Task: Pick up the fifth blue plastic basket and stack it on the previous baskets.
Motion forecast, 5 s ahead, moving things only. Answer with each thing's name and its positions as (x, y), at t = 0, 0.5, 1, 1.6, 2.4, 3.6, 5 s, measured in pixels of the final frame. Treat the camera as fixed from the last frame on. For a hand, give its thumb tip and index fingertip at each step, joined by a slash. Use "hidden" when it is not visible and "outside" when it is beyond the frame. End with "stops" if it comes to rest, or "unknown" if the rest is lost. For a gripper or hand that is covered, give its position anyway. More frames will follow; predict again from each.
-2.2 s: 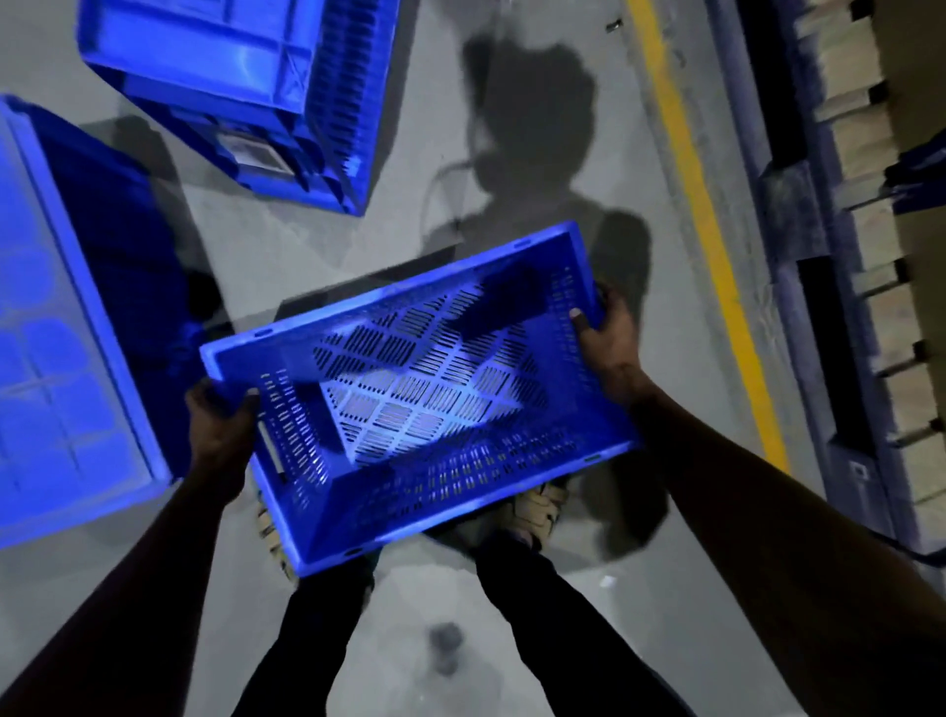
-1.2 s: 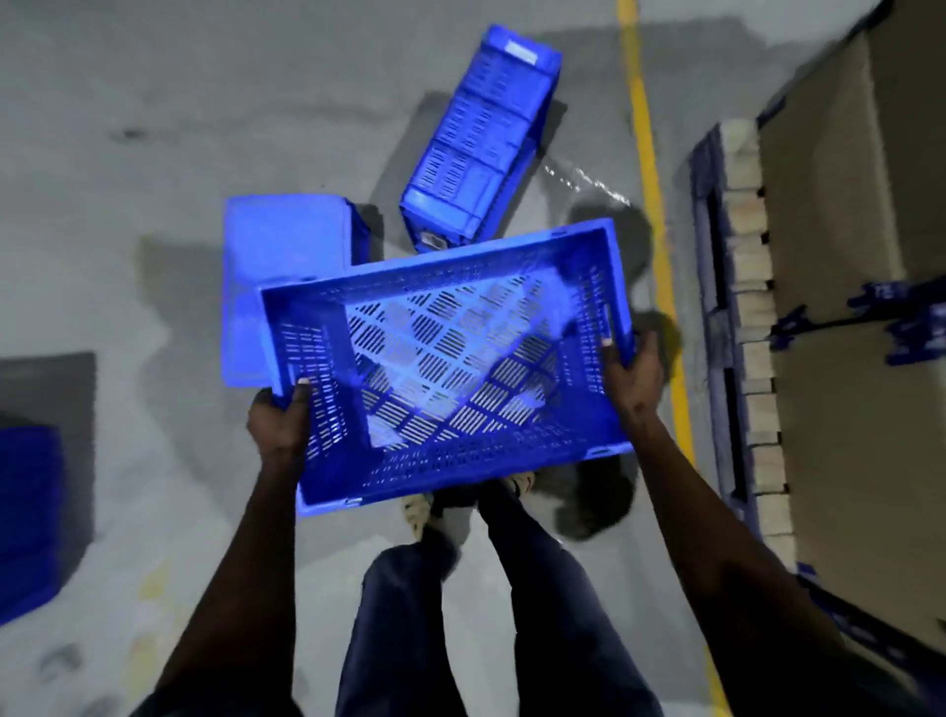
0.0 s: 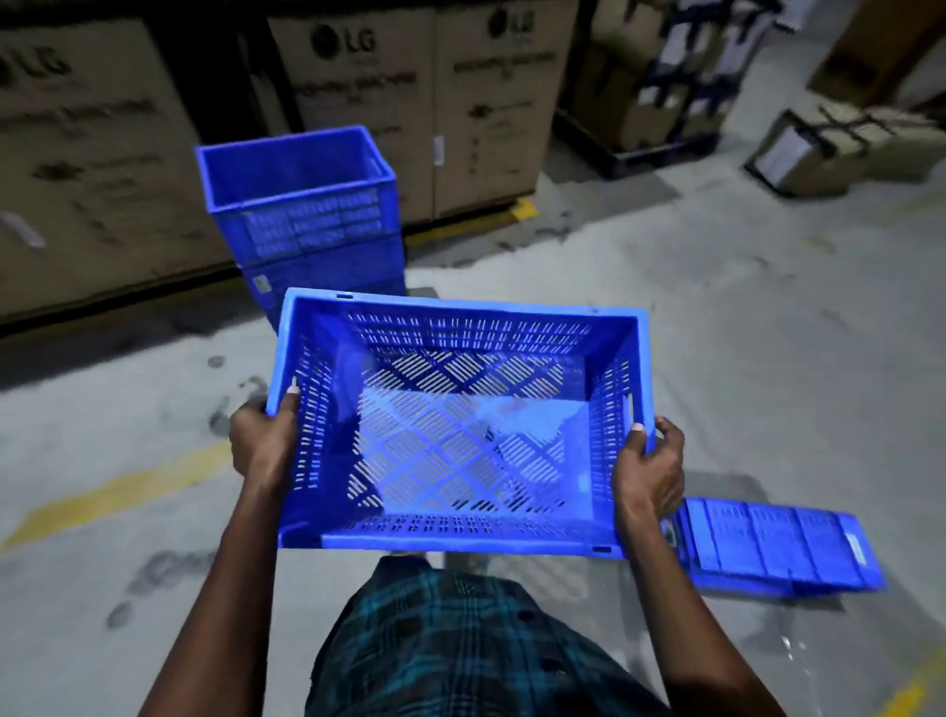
blue plastic basket with diamond-slotted base: (466, 429) (326, 251) (312, 165) (315, 110) (277, 86) (279, 91) (263, 72)
left hand: (292, 388)/(290, 408) (158, 240)/(159, 264) (163, 166)/(165, 192) (186, 120)/(182, 145) (179, 99)/(183, 123) (175, 103)/(170, 116) (296, 129)/(291, 129)
right hand: (646, 430)/(662, 422) (489, 238)/(503, 234) (443, 141)/(456, 135) (420, 87)/(428, 81) (369, 70)/(380, 68) (366, 85)/(369, 85) (330, 88)/(346, 113)

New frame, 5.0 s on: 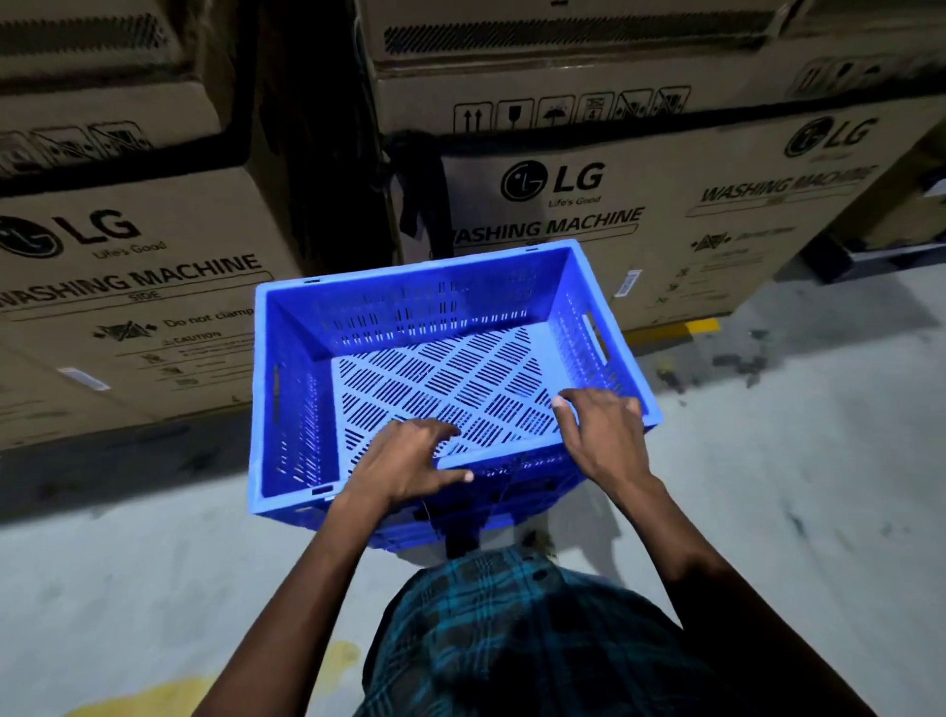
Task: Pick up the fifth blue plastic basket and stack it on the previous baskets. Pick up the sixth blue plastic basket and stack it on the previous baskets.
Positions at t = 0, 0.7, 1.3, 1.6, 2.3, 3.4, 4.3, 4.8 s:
blue plastic basket with diamond-slotted base: (440, 387) outside stops
left hand: (478, 478)/(462, 430) (612, 563)/(623, 493) outside outside outside outside outside outside
right hand: (558, 395)/(565, 401) (704, 605)/(713, 573) outside outside outside outside outside outside

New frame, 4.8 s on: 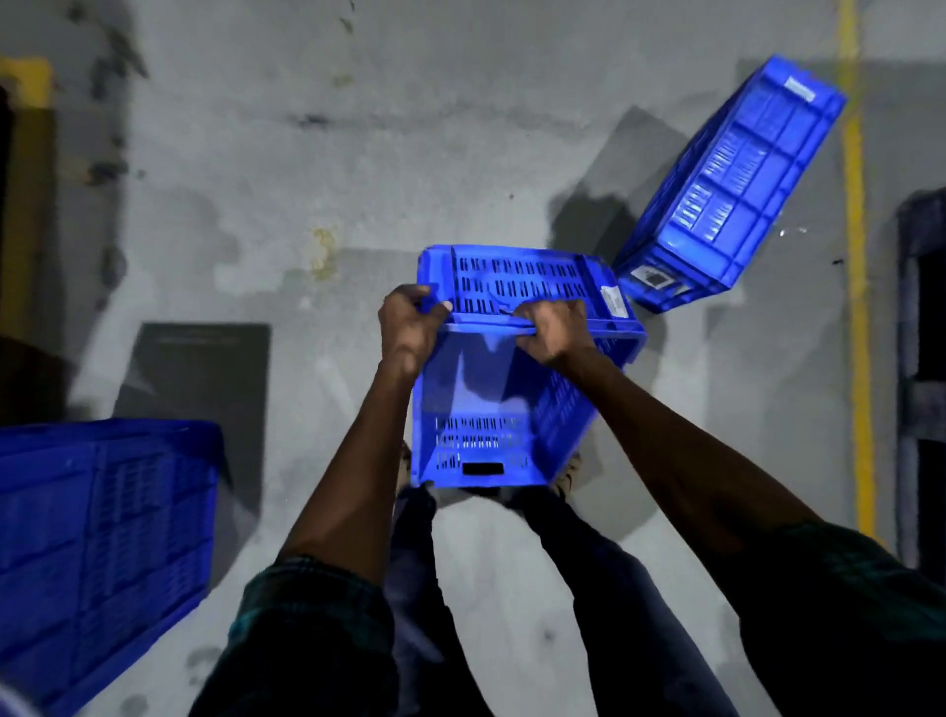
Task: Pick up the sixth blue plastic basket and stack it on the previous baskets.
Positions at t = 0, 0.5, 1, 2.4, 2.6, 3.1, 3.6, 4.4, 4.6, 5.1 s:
blue plastic basket with solid base: (514, 362) (522, 386) (392, 317) (30, 356) (19, 385) outside hidden hidden hidden outside
left hand: (448, 308)/(430, 300) (358, 335)/(300, 299) (212, 453)/(148, 444) outside outside unknown
right hand: (521, 337)/(518, 329) (484, 421)/(512, 409) (450, 342)/(568, 418) outside outside unknown

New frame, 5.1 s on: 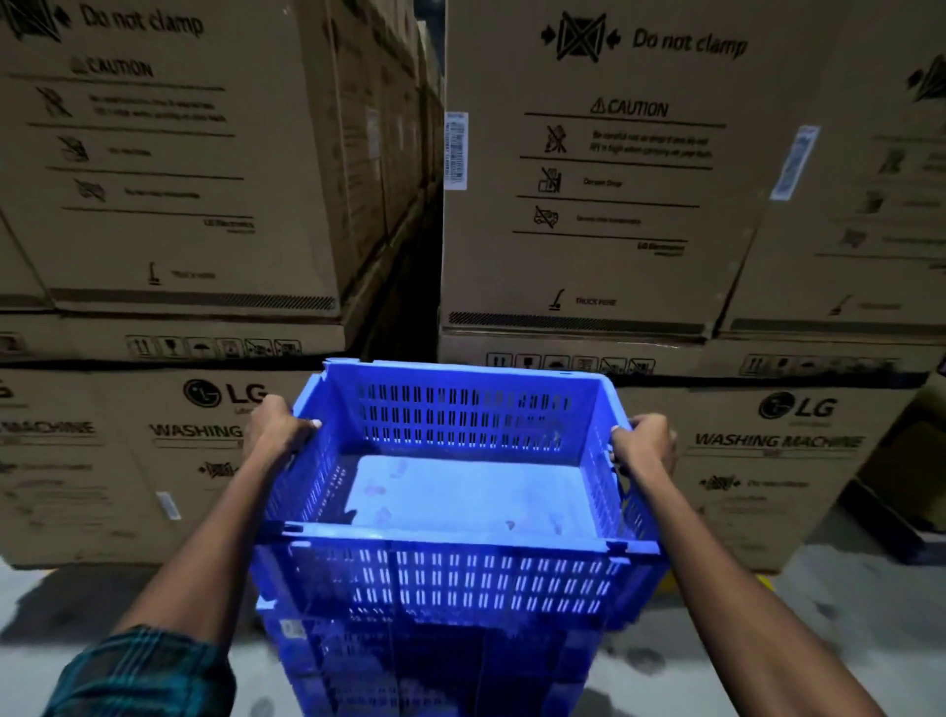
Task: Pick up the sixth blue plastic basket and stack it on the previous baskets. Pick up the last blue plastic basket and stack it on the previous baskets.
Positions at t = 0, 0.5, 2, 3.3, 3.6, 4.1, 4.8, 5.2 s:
blue plastic basket with solid base: (461, 495) (452, 482) (434, 499) hidden hidden hidden hidden hidden
left hand: (318, 429)/(293, 437) (308, 423)/(295, 429) (427, 521)/(425, 499) outside unknown
right hand: (617, 436)/(615, 434) (599, 415)/(594, 408) (513, 520)/(514, 505) unknown

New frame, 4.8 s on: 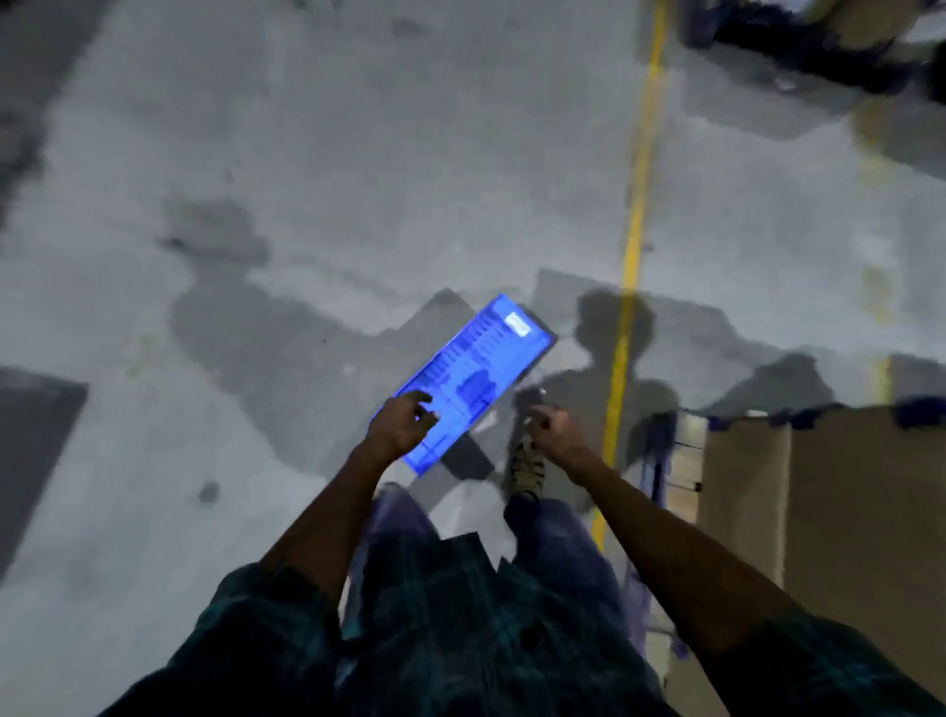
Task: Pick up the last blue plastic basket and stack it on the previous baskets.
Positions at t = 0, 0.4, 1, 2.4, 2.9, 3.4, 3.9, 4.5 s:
blue slotted plastic basket with white labels: (470, 377) (470, 377) (457, 373) (193, 474) outside outside outside hidden
left hand: (438, 416)/(428, 405) (459, 420)/(442, 412) (450, 438)/(420, 408) outside outside outside unknown
right hand: (531, 427)/(529, 424) (494, 392)/(498, 394) (464, 361)/(469, 367) (185, 325)/(182, 347) (152, 388)/(183, 383) outside outside unknown

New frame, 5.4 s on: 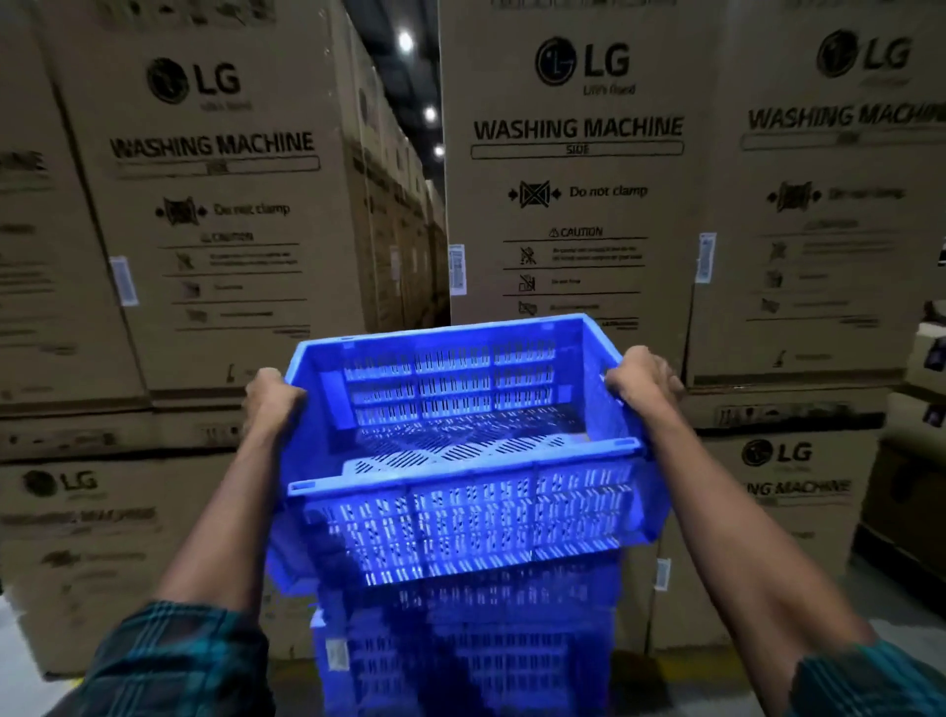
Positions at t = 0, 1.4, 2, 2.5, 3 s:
blue slotted plastic basket with white labels: (466, 451) (459, 434) (453, 433) (444, 422) (443, 431)
left hand: (294, 407)/(291, 408) (359, 375)/(340, 383) (388, 371)/(364, 368) (474, 411)/(462, 398) (475, 413)/(456, 394)
right hand: (616, 381)/(620, 377) (588, 374)/(604, 365) (573, 373)/(592, 374) (518, 373)/(543, 414) (525, 397)/(543, 382)

